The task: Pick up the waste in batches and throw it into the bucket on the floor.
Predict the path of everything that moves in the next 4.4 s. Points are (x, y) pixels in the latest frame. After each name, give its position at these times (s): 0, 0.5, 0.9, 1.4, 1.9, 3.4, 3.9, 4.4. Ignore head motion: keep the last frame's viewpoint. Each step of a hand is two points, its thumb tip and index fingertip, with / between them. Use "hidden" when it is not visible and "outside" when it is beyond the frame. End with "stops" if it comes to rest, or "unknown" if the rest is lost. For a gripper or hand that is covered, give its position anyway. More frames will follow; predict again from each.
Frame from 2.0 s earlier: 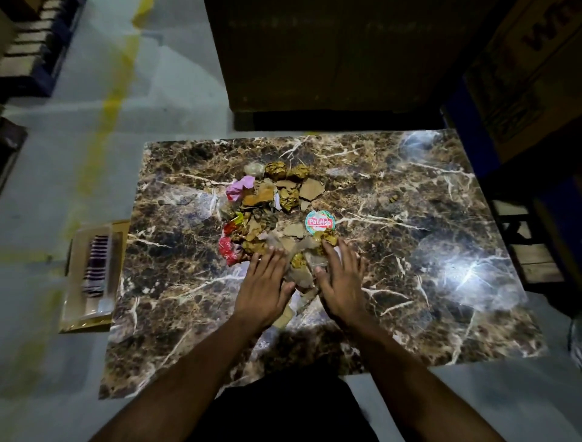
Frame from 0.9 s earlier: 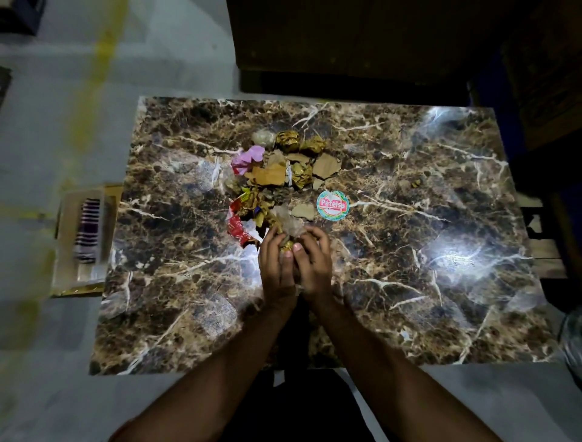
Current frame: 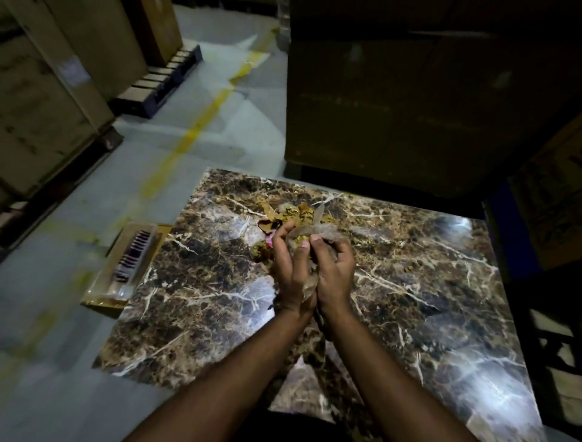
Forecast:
bunch of crumpled clear plastic and brown tape: (307, 237) (319, 237) (314, 247) (246, 257) outside outside outside outside
left hand: (307, 239)/(300, 221) (318, 242)/(305, 225) (316, 246)/(305, 228) (244, 268)/(225, 247) outside outside outside outside
right hand: (313, 236)/(315, 236) (321, 238)/(326, 238) (317, 244)/(321, 235) (247, 258)/(253, 250) outside outside outside outside

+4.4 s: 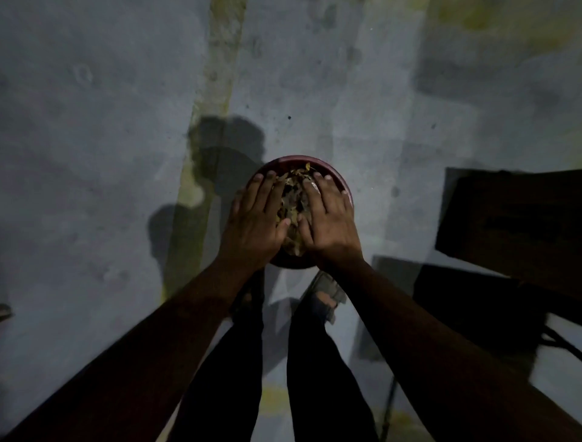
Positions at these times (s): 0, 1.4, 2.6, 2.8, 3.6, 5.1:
left hand: (286, 222)/(277, 181) outside unknown
right hand: (301, 217)/(308, 183) outside outside outside outside outside

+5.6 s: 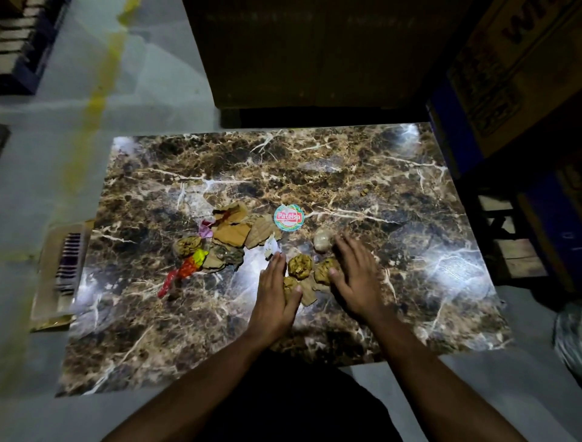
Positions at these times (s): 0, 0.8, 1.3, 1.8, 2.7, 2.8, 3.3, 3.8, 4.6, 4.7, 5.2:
bunch of colourful wrappers and crumpled tape balls: (202, 252) (202, 252) (202, 252) (202, 252) (203, 243) (213, 244) (217, 250) (208, 254) (246, 230) (247, 232) (233, 242)
bunch of torn brown cardboard scraps: (233, 232) (233, 232) (233, 232) (233, 232) (232, 233) (237, 236) (243, 233) (250, 254) hidden hidden hidden
left hand: (299, 284)/(284, 254) (291, 261)/(292, 246) (259, 237)/(268, 224) (319, 282)/(308, 251) (196, 251)/(193, 249) (212, 253)/(211, 245) (229, 259)/(210, 245) (216, 263)/(205, 257) (236, 214)/(236, 216) (242, 212)/(240, 215) (233, 224)/(228, 226)
right hand: (333, 264)/(339, 236) (302, 256)/(300, 247) (279, 254)/(290, 228) (325, 250)/(335, 229) (269, 249)/(258, 218) (266, 257)/(251, 218) (251, 253)/(251, 227) (278, 256)/(271, 238) (248, 227)/(256, 214) (249, 233)/(255, 216) (236, 218)/(227, 220)

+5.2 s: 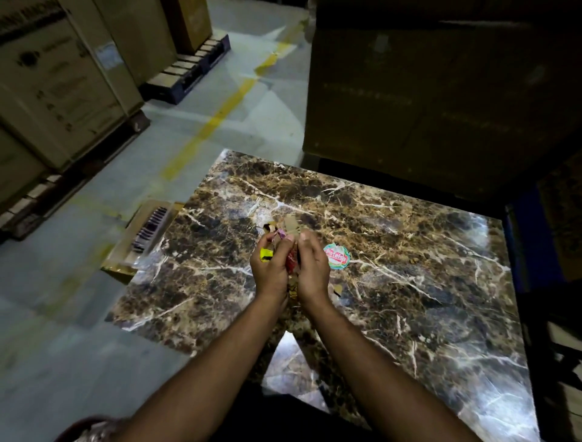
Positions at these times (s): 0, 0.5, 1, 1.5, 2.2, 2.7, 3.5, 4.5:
bunch of colourful wrappers and crumpled tape balls: (287, 251) (121, 330) outside outside outside outside hidden hidden
left hand: (292, 237)/(288, 237) (126, 310)/(124, 306) outside outside outside outside outside (279, 311)/(274, 278)
right hand: (297, 233)/(290, 232) (142, 301)/(131, 302) outside outside outside outside outside (310, 308)/(330, 262)

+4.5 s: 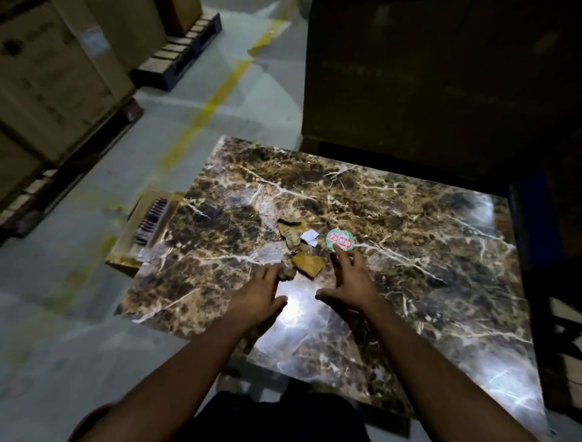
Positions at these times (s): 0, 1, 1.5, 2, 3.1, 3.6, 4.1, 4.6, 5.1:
bunch of torn brown cardboard scraps: (301, 252) (287, 238) (282, 243) (317, 251) (354, 300) (425, 283) (421, 240) (351, 273) (260, 291)
left hand: (286, 297)/(280, 265) (274, 239)/(277, 225) (259, 247)/(269, 238) (267, 259)/(275, 250) (317, 279)/(330, 278) (320, 287)/(329, 289) (289, 289)/(297, 287) (295, 289)/(294, 285) (240, 289)/(250, 283)
right hand: (317, 293)/(336, 247) (272, 257)/(284, 211) (276, 250)/(281, 230) (310, 252)/(312, 244) (344, 303)/(349, 297) (410, 285)/(422, 277) (412, 245)/(425, 235) (343, 283)/(346, 279) (235, 290)/(242, 294)

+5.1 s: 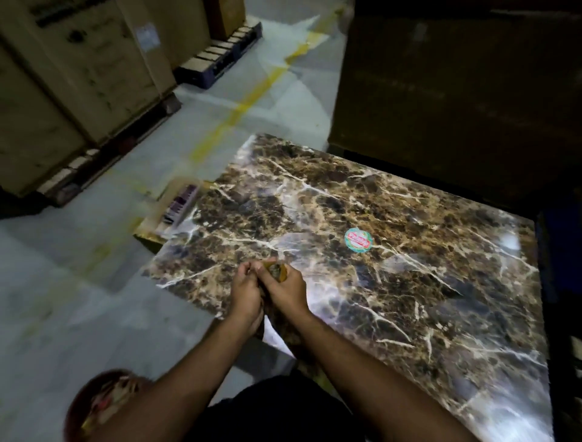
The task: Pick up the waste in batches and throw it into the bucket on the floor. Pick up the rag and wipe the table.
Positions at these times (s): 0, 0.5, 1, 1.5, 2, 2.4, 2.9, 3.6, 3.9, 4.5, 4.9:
bunch of torn brown cardboard scraps: (276, 272) (46, 414) outside (87, 412) (89, 413) (97, 409) (97, 409) (97, 409) (97, 409) hidden hidden
left hand: (258, 267)/(268, 263) (36, 413)/(40, 412) outside (72, 437)/(75, 435) (104, 419)/(85, 421) (101, 425)/(80, 426) outside (94, 373)/(86, 331) (245, 288)/(242, 256) (234, 235)/(231, 210) (174, 202)/(177, 187)
right hand: (255, 265)/(260, 272) (44, 400)/(46, 416) outside (70, 407)/(85, 404) (103, 421)/(98, 403) (97, 419)/(90, 405) outside (111, 358)/(123, 316) (259, 285)/(269, 257) (243, 234)/(252, 213) (173, 199)/(182, 183)

